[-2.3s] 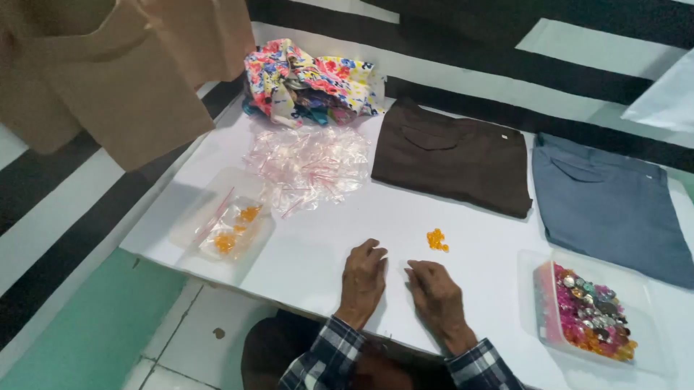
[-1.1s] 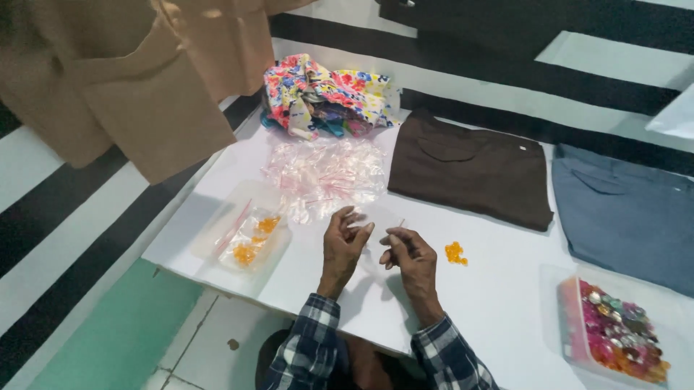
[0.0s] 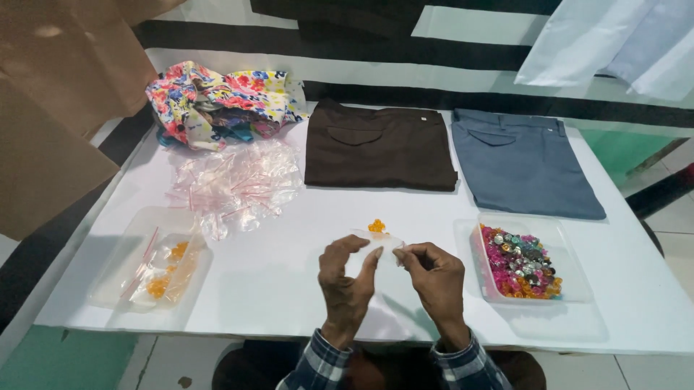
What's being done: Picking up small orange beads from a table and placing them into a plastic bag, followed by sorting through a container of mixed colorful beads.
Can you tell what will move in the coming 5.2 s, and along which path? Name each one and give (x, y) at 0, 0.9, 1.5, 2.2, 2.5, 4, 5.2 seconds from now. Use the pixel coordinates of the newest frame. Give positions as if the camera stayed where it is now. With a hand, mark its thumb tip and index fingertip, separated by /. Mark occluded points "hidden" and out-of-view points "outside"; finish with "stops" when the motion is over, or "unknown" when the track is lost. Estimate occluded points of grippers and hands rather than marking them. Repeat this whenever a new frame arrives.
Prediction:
small clear zip bag: (378, 248) (383, 246) (390, 263) (407, 292) (404, 301) (356, 251) (362, 251)
left hand: (378, 252)/(368, 245) (375, 240)/(376, 234) (392, 268)/(393, 246) (405, 308)/(404, 290) (404, 316)/(391, 307) (353, 255)/(352, 233) (363, 244)/(364, 240)
right hand: (396, 251)/(398, 252) (391, 256)/(386, 233) (408, 261)/(398, 263) (426, 286)/(408, 284) (427, 299)/(399, 294) (387, 238)/(387, 228) (375, 234)/(372, 216)

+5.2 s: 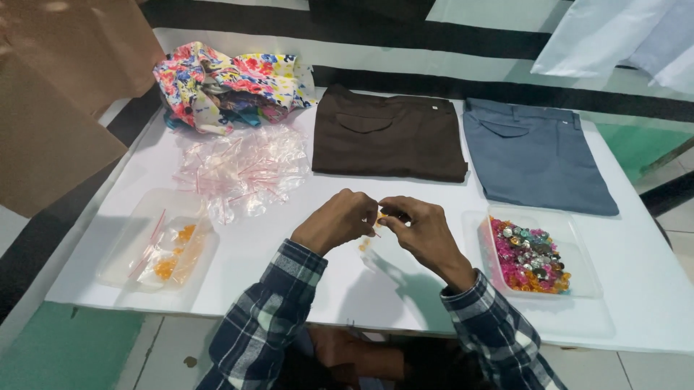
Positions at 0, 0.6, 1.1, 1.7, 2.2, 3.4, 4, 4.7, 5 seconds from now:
small clear zip bag: (368, 238) (357, 233) (354, 233) (363, 234) (344, 231) (355, 235) (353, 235) (346, 231) (347, 235)
bunch of orange beads: (381, 214) (381, 214) (381, 214) (371, 224) (371, 222) (361, 213) (351, 241) (343, 239) (345, 240)
left hand: (369, 232)/(370, 227) (354, 230)/(356, 226) (349, 231)/(352, 226) (357, 228)/(361, 224) (338, 226)/(341, 222) (349, 229)/(351, 225) (347, 226)/(350, 223) (335, 228)/(337, 226) (338, 227)/(341, 224)
right hand: (382, 221)/(379, 204) (400, 211)/(396, 200) (393, 225)/(391, 215) (378, 218)/(372, 207) (374, 232)/(375, 216) (362, 215)/(362, 205) (370, 216)/(369, 206) (371, 229)/(372, 223) (370, 219)/(368, 209)

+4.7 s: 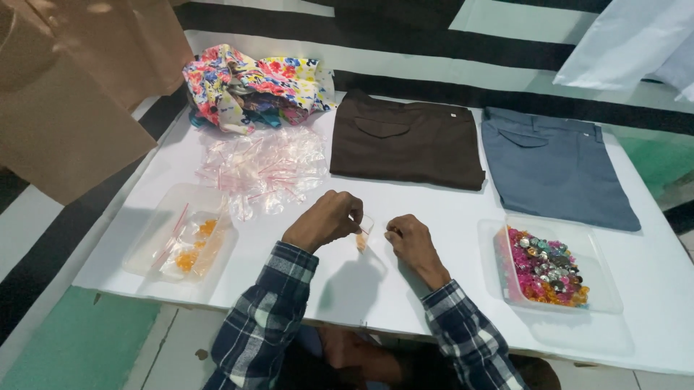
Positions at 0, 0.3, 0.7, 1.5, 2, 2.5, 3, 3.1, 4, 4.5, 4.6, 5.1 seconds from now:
small clear zip bag: (363, 233) (363, 238) (366, 236) (385, 232) (373, 246) (301, 258) (141, 235) (139, 238) (175, 245) (184, 239) (183, 235) (189, 234)
bunch of orange beads: (361, 241) (363, 242) (366, 243) (383, 242) (378, 251) (312, 261) (165, 243) (157, 244) (180, 245) (187, 238) (185, 234) (193, 239)
left hand: (353, 230)/(355, 228) (356, 229)/(358, 226) (362, 228)/(363, 226) (383, 238)/(380, 196) (378, 240)/(375, 231) (319, 245)/(321, 241) (155, 209)/(153, 205) (143, 219)/(135, 208) (190, 235)/(182, 220) (208, 244)/(197, 230) (201, 243)/(196, 228) (196, 240)/(189, 223)
right hand: (387, 233)/(388, 227) (388, 223)/(387, 212) (375, 226)/(371, 208) (395, 231)/(394, 203) (382, 238)/(379, 230) (331, 246)/(328, 219) (189, 227)/(203, 214) (173, 231)/(188, 217) (191, 244)/(194, 237) (196, 239)/(202, 236) (194, 236)/(202, 235) (196, 236)/(193, 214)

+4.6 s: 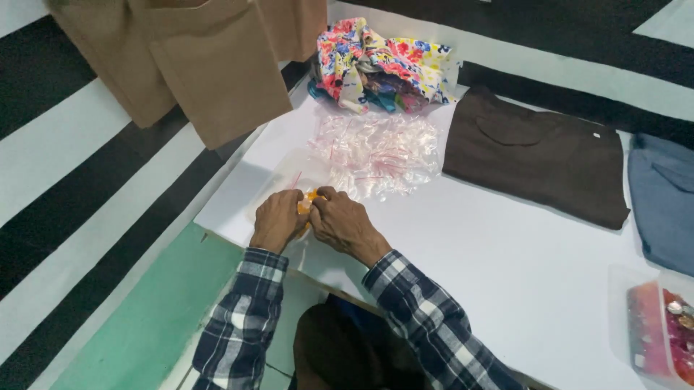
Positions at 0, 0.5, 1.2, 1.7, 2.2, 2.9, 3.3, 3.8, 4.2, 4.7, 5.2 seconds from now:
small clear zip bag: (306, 204) (317, 206) (350, 214) stops
bunch of orange beads: (306, 204) (317, 211) (352, 219) stops
left hand: (306, 213)/(303, 197) (309, 211)/(306, 193) (585, 292)/(594, 283) (679, 329)/outside (668, 319)/(689, 324) outside (669, 345)/(671, 350) outside (692, 335)/outside (692, 334)/outside outside
right hand: (311, 207)/(313, 207) (320, 209)/(318, 186) (593, 289)/(595, 276) outside outside outside outside outside outside outside outside

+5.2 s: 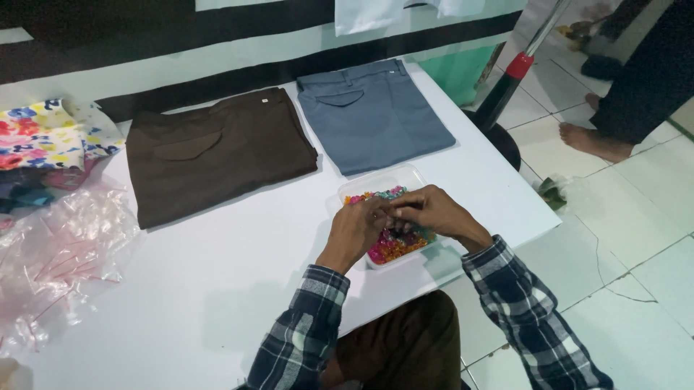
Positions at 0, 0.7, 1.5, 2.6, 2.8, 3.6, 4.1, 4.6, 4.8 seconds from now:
few orange beads: hidden hidden (395, 207) (389, 208) (389, 208) (253, 244) stops
left hand: (382, 222)/(389, 210) (388, 214)/(394, 202) (396, 216)/(399, 205) (386, 213)/(384, 202) (387, 213)/(386, 201) (251, 249)/(248, 246) (257, 256)/(247, 244) (359, 225)/(363, 218) (393, 211)/(404, 204)
right hand: (392, 216)/(381, 206) (394, 208)/(383, 205) (398, 207)/(390, 204) (393, 214)/(390, 197) (395, 214)/(387, 203) (252, 245)/(251, 239) (252, 247)/(246, 241) (407, 209)/(394, 205) (423, 216)/(423, 216)

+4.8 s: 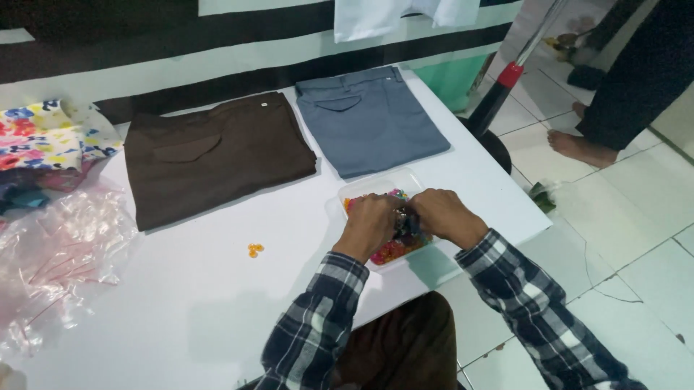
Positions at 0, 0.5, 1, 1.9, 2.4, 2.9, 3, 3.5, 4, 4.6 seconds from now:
few orange beads: hidden hidden hidden hidden hidden (405, 203) (396, 209) (261, 269) (256, 259) (260, 256)
left hand: (392, 213)/(402, 207) (390, 215)/(395, 208) (394, 217)/(398, 210) (402, 217)/(403, 204) (398, 216)/(407, 206) (405, 214)/(405, 199) (395, 220)/(395, 206) (251, 281)/(250, 272) (251, 271)/(249, 258) (252, 266)/(243, 249)
right hand: (421, 219)/(421, 218) (422, 207)/(419, 206) (421, 222)/(418, 220) (409, 208)/(407, 216) (424, 220)/(423, 218) (411, 205)/(404, 192) (399, 213)/(393, 198) (272, 266)/(266, 256) (263, 264)/(259, 249) (266, 259)/(264, 239)

